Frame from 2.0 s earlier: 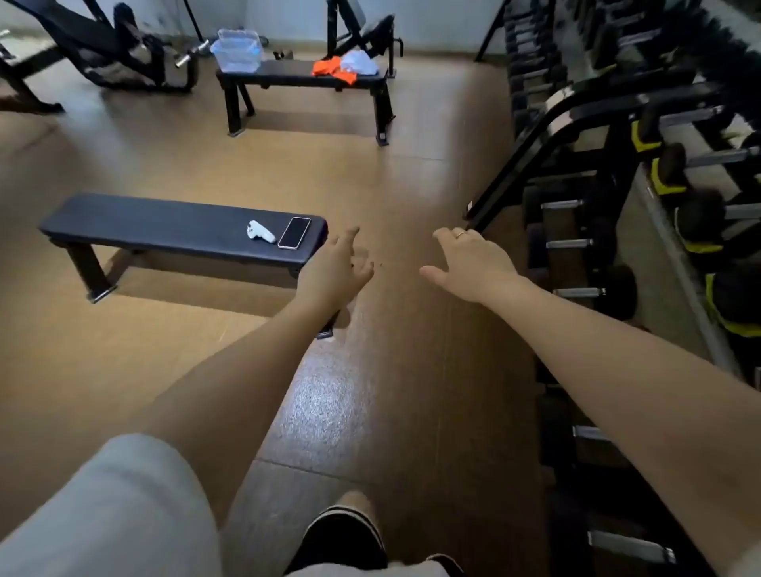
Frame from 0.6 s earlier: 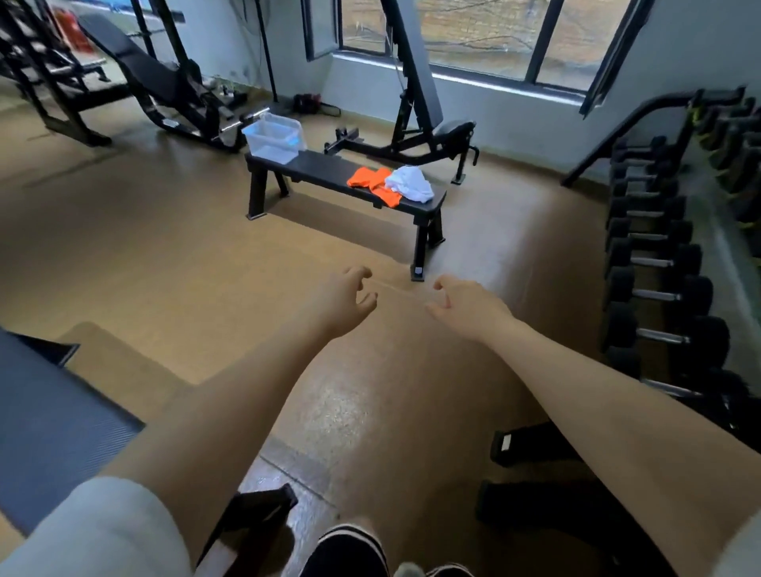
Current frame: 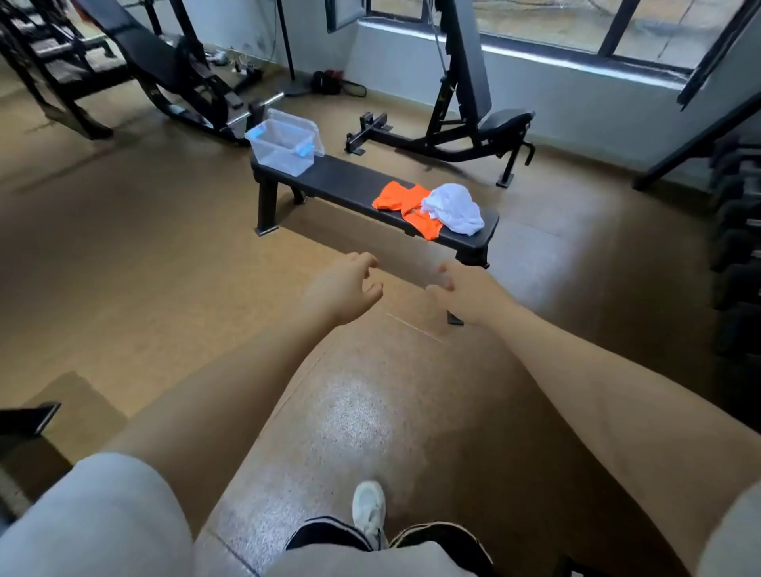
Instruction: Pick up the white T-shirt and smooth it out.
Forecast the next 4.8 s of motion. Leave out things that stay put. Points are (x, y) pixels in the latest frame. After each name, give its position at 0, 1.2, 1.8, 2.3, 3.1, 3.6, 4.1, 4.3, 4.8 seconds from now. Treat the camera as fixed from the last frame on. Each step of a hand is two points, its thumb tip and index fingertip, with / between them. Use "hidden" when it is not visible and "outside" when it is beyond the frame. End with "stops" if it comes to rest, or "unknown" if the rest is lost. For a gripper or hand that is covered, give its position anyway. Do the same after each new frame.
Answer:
white sleeveless T-shirt: (453, 208) (453, 208) (447, 205) (449, 204) (491, 109) (472, 99) (476, 80) (484, 68) (473, 77)
left hand: (385, 276)/(378, 257) (422, 129)/(423, 128) (441, 163)/(441, 166) (448, 166)/(450, 167) (492, 68)/(490, 74) (503, 43)/(494, 52) (480, 18)/(482, 19) (484, 9)/(487, 12) (500, 3)/(501, 14)
right hand: (428, 285)/(436, 270) (451, 140)/(450, 148) (457, 176)/(464, 179) (462, 175)/(466, 170) (505, 73)/(508, 76) (493, 60)/(494, 63) (511, 62)/(505, 73) (519, 46)/(513, 57) (471, 74)/(473, 78)

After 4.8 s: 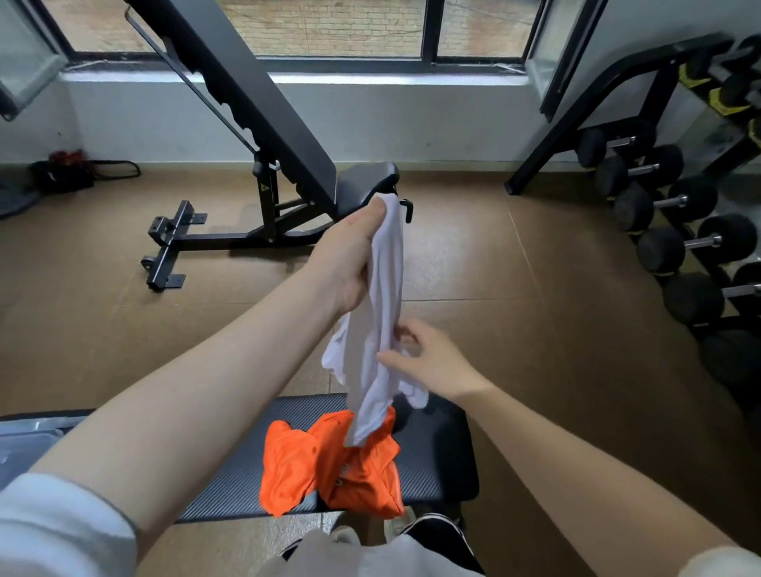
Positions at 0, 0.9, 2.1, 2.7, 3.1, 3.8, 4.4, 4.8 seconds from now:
white sleeveless T-shirt: (376, 327) (403, 343) (369, 365) (379, 387) (342, 399) (334, 354) (390, 372) (360, 372)
left hand: (388, 197)/(398, 214) (387, 329)/(371, 352) (387, 305)/(380, 305) (374, 305)/(386, 305) (328, 337)/(306, 375) (234, 301)/(247, 286) (366, 372)/(363, 377) (326, 290)/(335, 296)
right hand: (381, 351)/(383, 339) (424, 239)/(416, 243) (382, 278)/(367, 290) (400, 353)/(378, 331) (373, 352)/(401, 355) (390, 362)/(393, 374) (373, 294)/(376, 294) (357, 324)/(370, 303)

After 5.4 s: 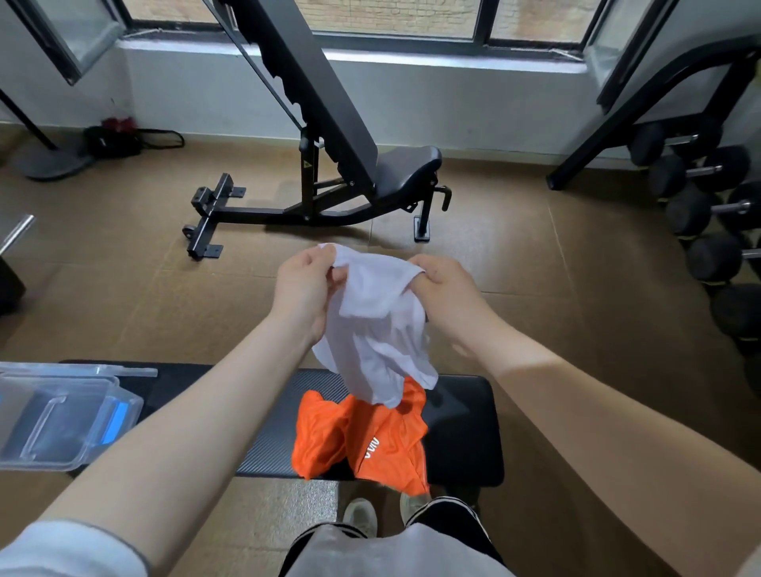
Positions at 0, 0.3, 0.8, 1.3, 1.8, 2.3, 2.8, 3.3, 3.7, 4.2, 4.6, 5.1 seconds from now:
white sleeveless T-shirt: (375, 324) (372, 349) (370, 362) (373, 468) outside outside outside outside outside outside (291, 489) (230, 428)
left hand: (336, 248)/(343, 250) (390, 309)/(386, 300) (379, 282)/(378, 290) (459, 347)/(444, 338) outside/(422, 553) outside outside outside outside outside (175, 464)/(185, 453) (133, 443)/(138, 445)
right hand: (410, 274)/(392, 281) (402, 252)/(392, 249) (484, 334)/(465, 327) (448, 340)/(428, 334) outside outside outside outside outside (542, 493)/(516, 469) (299, 340)/(293, 344) (196, 360)/(202, 361)

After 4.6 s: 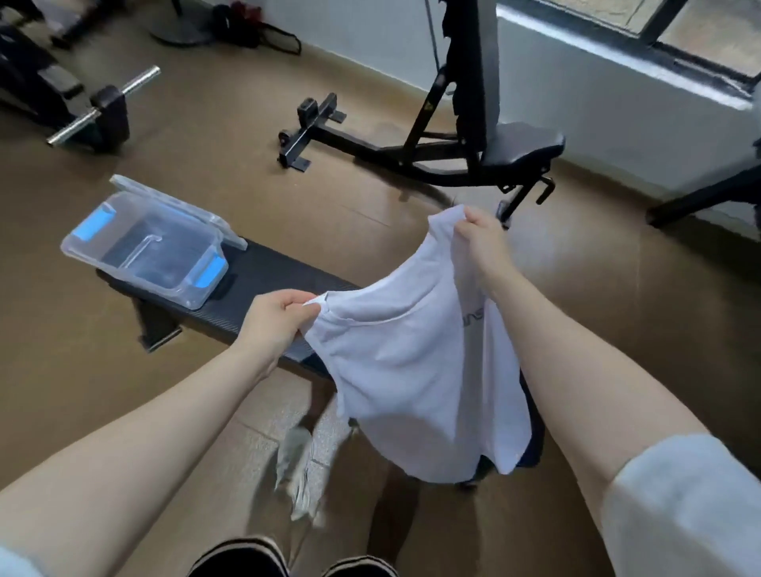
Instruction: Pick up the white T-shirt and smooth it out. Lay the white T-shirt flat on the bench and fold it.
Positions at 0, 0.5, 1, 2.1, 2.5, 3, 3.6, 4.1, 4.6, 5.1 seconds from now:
white sleeveless T-shirt: (422, 363) (318, 313) (311, 325) (348, 332) (383, 337) (376, 342) (376, 342) (367, 352) (367, 352) (363, 344)
orange shirt: hidden hidden hidden (448, 365) (502, 363) (521, 367) (528, 378) (513, 382) stops
left hand: (317, 304)/(325, 299) (225, 295)/(228, 299) (217, 314)/(215, 318) (415, 368)/(416, 347) (441, 359)/(436, 347) (419, 363)/(414, 348) (443, 366)/(445, 349) (422, 360)/(425, 344) (294, 327)/(292, 312) (238, 323)/(232, 324)
right hand: (459, 236)/(467, 232) (301, 243)/(304, 246) (280, 257)/(283, 263) (439, 366)/(432, 344) (521, 362)/(516, 354) (490, 367)/(479, 347) (531, 360)/(528, 359) (482, 356)/(474, 347) (347, 295)/(337, 290) (312, 266)/(314, 268)

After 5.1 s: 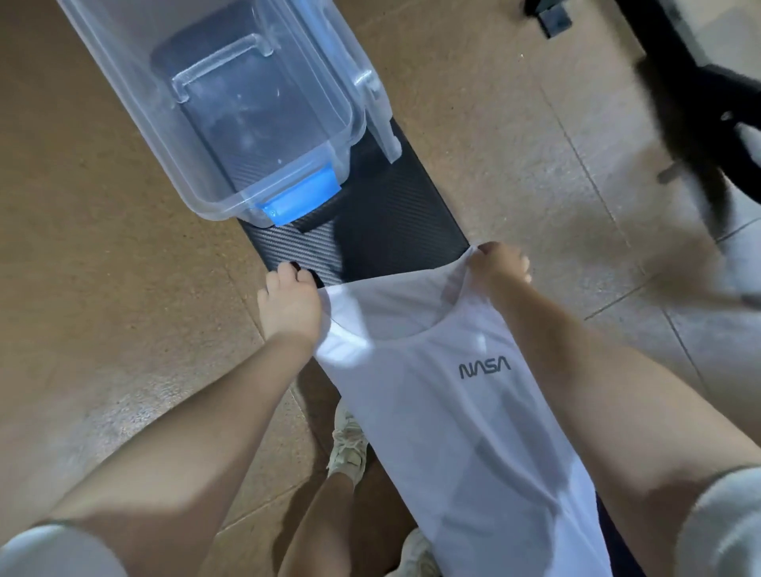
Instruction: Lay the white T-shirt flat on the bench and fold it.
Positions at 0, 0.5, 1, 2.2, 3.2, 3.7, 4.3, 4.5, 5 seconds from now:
white sleeveless T-shirt: (470, 440) (457, 390) (462, 403) (482, 440) (478, 460) (483, 479) (488, 498) (486, 491) (459, 426)
left hand: (307, 291)/(301, 282) (317, 228)/(307, 244) (476, 418)/(465, 374) outside/(505, 559) outside outside outside outside outside
right hand: (482, 256)/(480, 255) (492, 172)/(485, 160) (608, 445)/(601, 448) (639, 555)/(640, 515) outside/(495, 559) outside outside outside (621, 522)/(588, 494)

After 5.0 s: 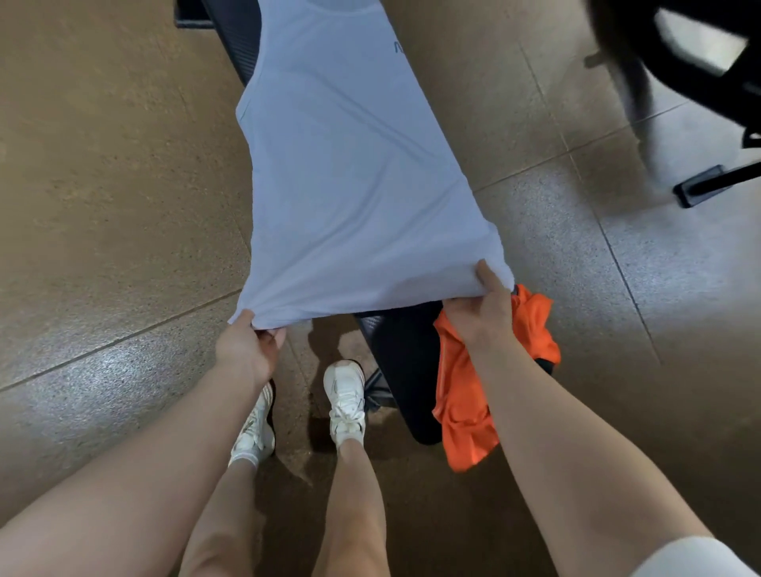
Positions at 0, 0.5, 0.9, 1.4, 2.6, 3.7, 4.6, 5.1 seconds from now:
white sleeveless T-shirt: (357, 173) (346, 195) (329, 167) (362, 69) (340, 95) (329, 80) (340, 75) (347, 60)
left hand: (258, 309)/(264, 298) (225, 334)/(229, 320) (169, 267)/(171, 261) (184, 30)/(197, 8) outside (319, 131)/(313, 145) (298, 151)/(297, 147) (258, 54)/(248, 36)
right hand: (498, 290)/(479, 285) (523, 308)/(522, 305) (516, 284)/(505, 277) (544, 73)/(533, 95) (385, 29)/(396, 29) (436, 167)/(435, 172) (463, 195)/(462, 194) (477, 155)/(474, 160)

